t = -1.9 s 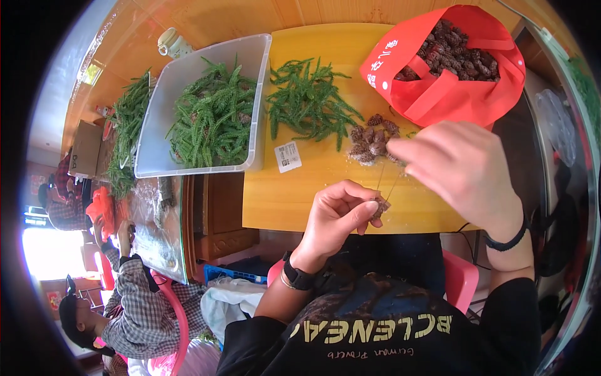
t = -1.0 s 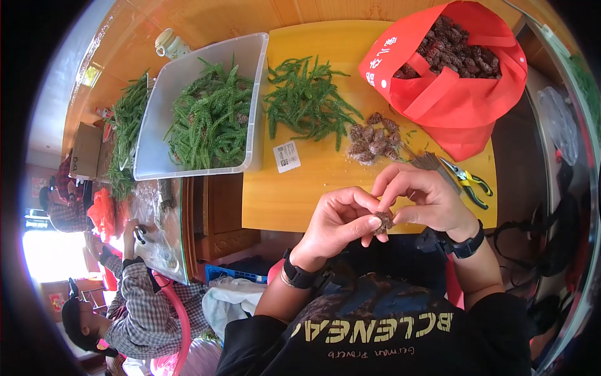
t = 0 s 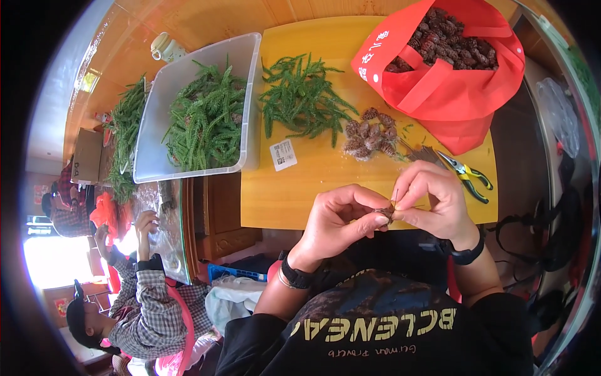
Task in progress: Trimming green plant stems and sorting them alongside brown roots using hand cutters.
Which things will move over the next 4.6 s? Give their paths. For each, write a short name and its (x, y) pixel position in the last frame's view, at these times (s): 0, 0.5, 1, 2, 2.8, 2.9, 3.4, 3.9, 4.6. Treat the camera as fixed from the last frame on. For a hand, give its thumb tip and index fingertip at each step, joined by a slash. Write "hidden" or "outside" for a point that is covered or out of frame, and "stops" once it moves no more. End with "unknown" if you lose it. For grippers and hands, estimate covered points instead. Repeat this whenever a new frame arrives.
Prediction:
small brown pine cone with wire: (385, 214) (380, 206) (382, 202) (367, 193) (367, 197) (368, 196) (365, 189) (366, 188) (373, 180)
yellow and black needle-nose pliers: (465, 173) (465, 173) (465, 173) (482, 186) (420, 205) (420, 205) (419, 201) (419, 199) (421, 196)
left hand: (381, 220)/(384, 207) (377, 208)/(378, 197) (377, 210)/(377, 196) (356, 190)/(363, 178) (358, 197)/(365, 183) (358, 197)/(364, 183) (352, 179)/(364, 172) (352, 179)/(357, 173) (367, 187)/(364, 175)
right hand: (393, 219)/(406, 208) (393, 205)/(396, 199) (417, 199)/(421, 174) (478, 206)/(483, 203) (433, 227)/(444, 215) (433, 227)/(444, 215) (431, 217)/(443, 211) (429, 216)/(440, 211) (432, 212)/(445, 210)

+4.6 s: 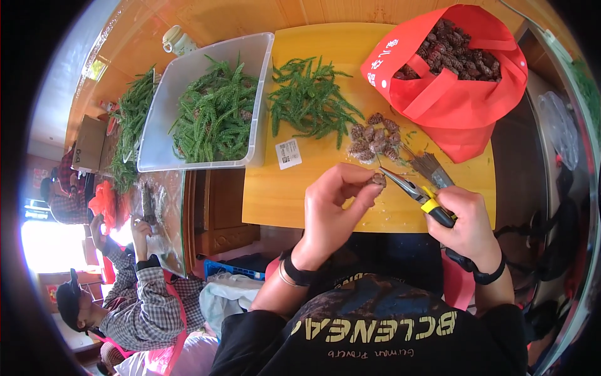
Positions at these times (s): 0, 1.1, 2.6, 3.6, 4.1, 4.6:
small brown pine cone with wire: (377, 180) (395, 185) (416, 166) (412, 173) (413, 178) (416, 179)
yellow and black needle-nose pliers: (424, 198) hidden (464, 179) stops
green fir sprig: hidden hidden (365, 170) (373, 174) (374, 178) (391, 160)
left hand: (372, 186)/(370, 175) (389, 189)/(386, 172) (343, 182)/(338, 179) (363, 177)/(349, 153) (366, 176)/(367, 170) (368, 190)/(388, 160)
right hand: (433, 215)/(446, 213) (440, 193)/(437, 170) (395, 174)/(407, 165) (388, 179)/(405, 174) (390, 182)/(408, 180) (386, 188)/(408, 176)

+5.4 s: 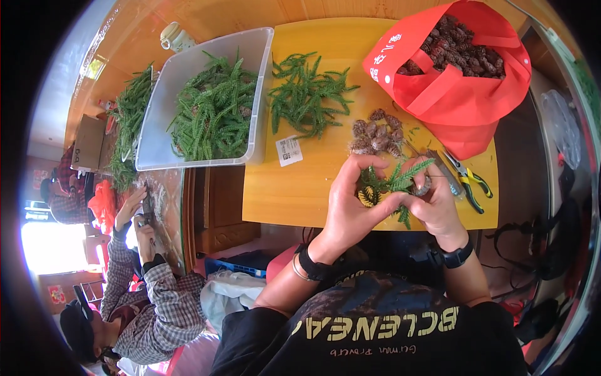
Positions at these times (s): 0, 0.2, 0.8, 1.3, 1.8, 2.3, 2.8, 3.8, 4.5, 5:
small brown pine cone with wire: (422, 185) (421, 189) (426, 185) (431, 184) (414, 216) (401, 194) (398, 184) (389, 184) hidden hidden
green fir sprig: (392, 184) (391, 185) (399, 184) (398, 181) (390, 167) (391, 177) (389, 175) (379, 183) (378, 183) (388, 190)
left hand: (400, 199)/(382, 164) (395, 193)/(381, 173) (386, 185)/(383, 179) (384, 188)/(378, 177) (371, 177)/(365, 169) (382, 192)/(380, 184) (380, 188)/(377, 182) (383, 192)/(375, 180) (380, 192)/(369, 178) (387, 202)/(378, 194)
right hand: (400, 204)/(419, 184) (399, 204)/(419, 187) (411, 198)/(427, 182) (415, 194)/(431, 179) (411, 222)/(409, 195) (398, 205)/(415, 163) (401, 195)/(402, 152) (391, 195)/(393, 165) (411, 185)/(404, 151) (400, 195)/(406, 180)

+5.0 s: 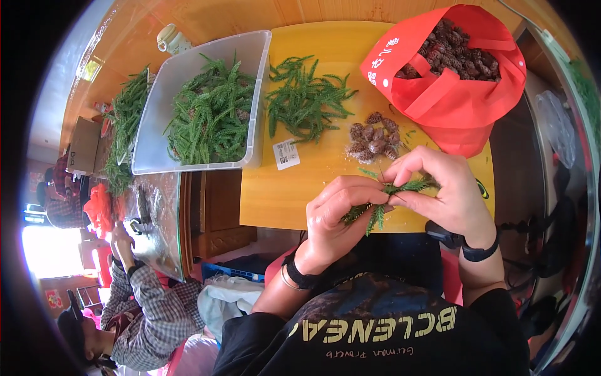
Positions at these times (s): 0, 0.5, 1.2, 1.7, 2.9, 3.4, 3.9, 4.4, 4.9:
yellow and black needle-nose pliers: (482, 188) (482, 188) (482, 188) (482, 188) (482, 188) (482, 188) (482, 188) (482, 188) (463, 177)
green fir sprig: (388, 192) (391, 196) (388, 197) (388, 198) (391, 206) (391, 201) (388, 202) (396, 208) (394, 203)
left hand: (386, 204)/(378, 196) (388, 208)/(383, 203) (381, 210)/(385, 203) (381, 209)/(381, 204) (382, 212)/(387, 203) (381, 207)/(386, 196) (390, 207)/(382, 194) (395, 214)/(386, 202) (389, 204)/(378, 193)
right hand: (399, 196)/(406, 181) (400, 199)/(396, 164) (398, 198)/(398, 157) (403, 200)/(401, 187) (405, 199)/(405, 190) (406, 199)/(403, 185) (411, 208)/(414, 199) (420, 206)/(414, 203) (468, 191)/(472, 179)

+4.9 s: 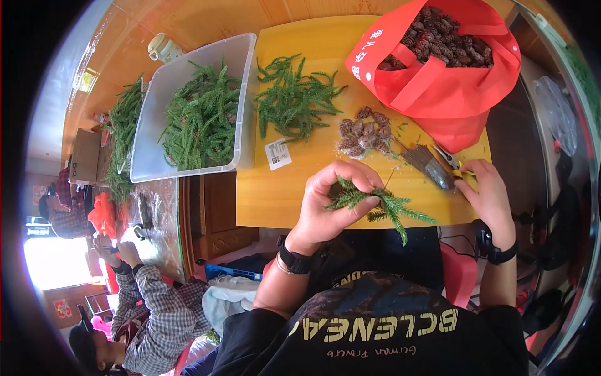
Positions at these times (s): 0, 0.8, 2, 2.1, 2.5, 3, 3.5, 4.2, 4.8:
yellow and black needle-nose pliers: (457, 169) (473, 178) (473, 178) (473, 178) (473, 178) (455, 169) (481, 170) (424, 217) (422, 217)
green fir sprig: (380, 200) (368, 194) (370, 199) (373, 202) (377, 208) (381, 208) (364, 221) (358, 231) (358, 233)
left hand: (375, 201)/(362, 191) (353, 167)/(358, 153) (361, 186)/(353, 168) (365, 190)/(356, 172) (370, 196)/(359, 178) (375, 207)/(364, 195) (363, 212)/(348, 196) (360, 221)/(348, 199) (361, 226)/(354, 204)
right hand: (464, 183)/(468, 171) (391, 180)/(389, 166) (387, 195)/(383, 188) (389, 198)/(386, 193) (389, 207)/(394, 207) (462, 192)/(469, 175) (485, 190)/(492, 187) (435, 237)/(450, 225) (432, 232)/(449, 223)

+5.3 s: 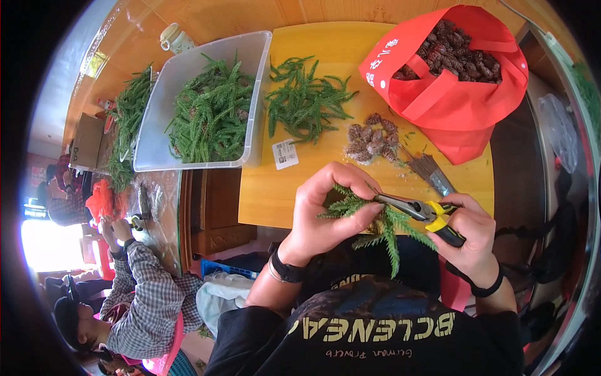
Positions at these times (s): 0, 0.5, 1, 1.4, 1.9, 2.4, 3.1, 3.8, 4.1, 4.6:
yellow and black needle-nose pliers: (428, 214) (422, 215) (415, 192) (387, 193) (378, 186) stops
green fir sprig: (379, 214) (373, 203) (364, 205) (359, 213) (371, 232) (376, 238) (380, 235) (379, 238) stops
left hand: (377, 209)/(362, 194) (373, 199)/(374, 198) (358, 202)/(339, 191) (358, 212)/(341, 199) (371, 229)/(363, 216) (376, 237)/(371, 223) (378, 229)/(373, 223) (377, 230)/(371, 222) (376, 237)/(368, 221) (380, 240)/(372, 223)
right hand: (429, 233)/(450, 232) (428, 240)/(446, 240) (422, 226)/(429, 220) (395, 218)/(401, 204) (392, 231)/(383, 228) (393, 238)/(391, 236) (395, 231)/(395, 226) (403, 232)/(398, 204) (399, 225)/(392, 217) (407, 227)/(403, 226)

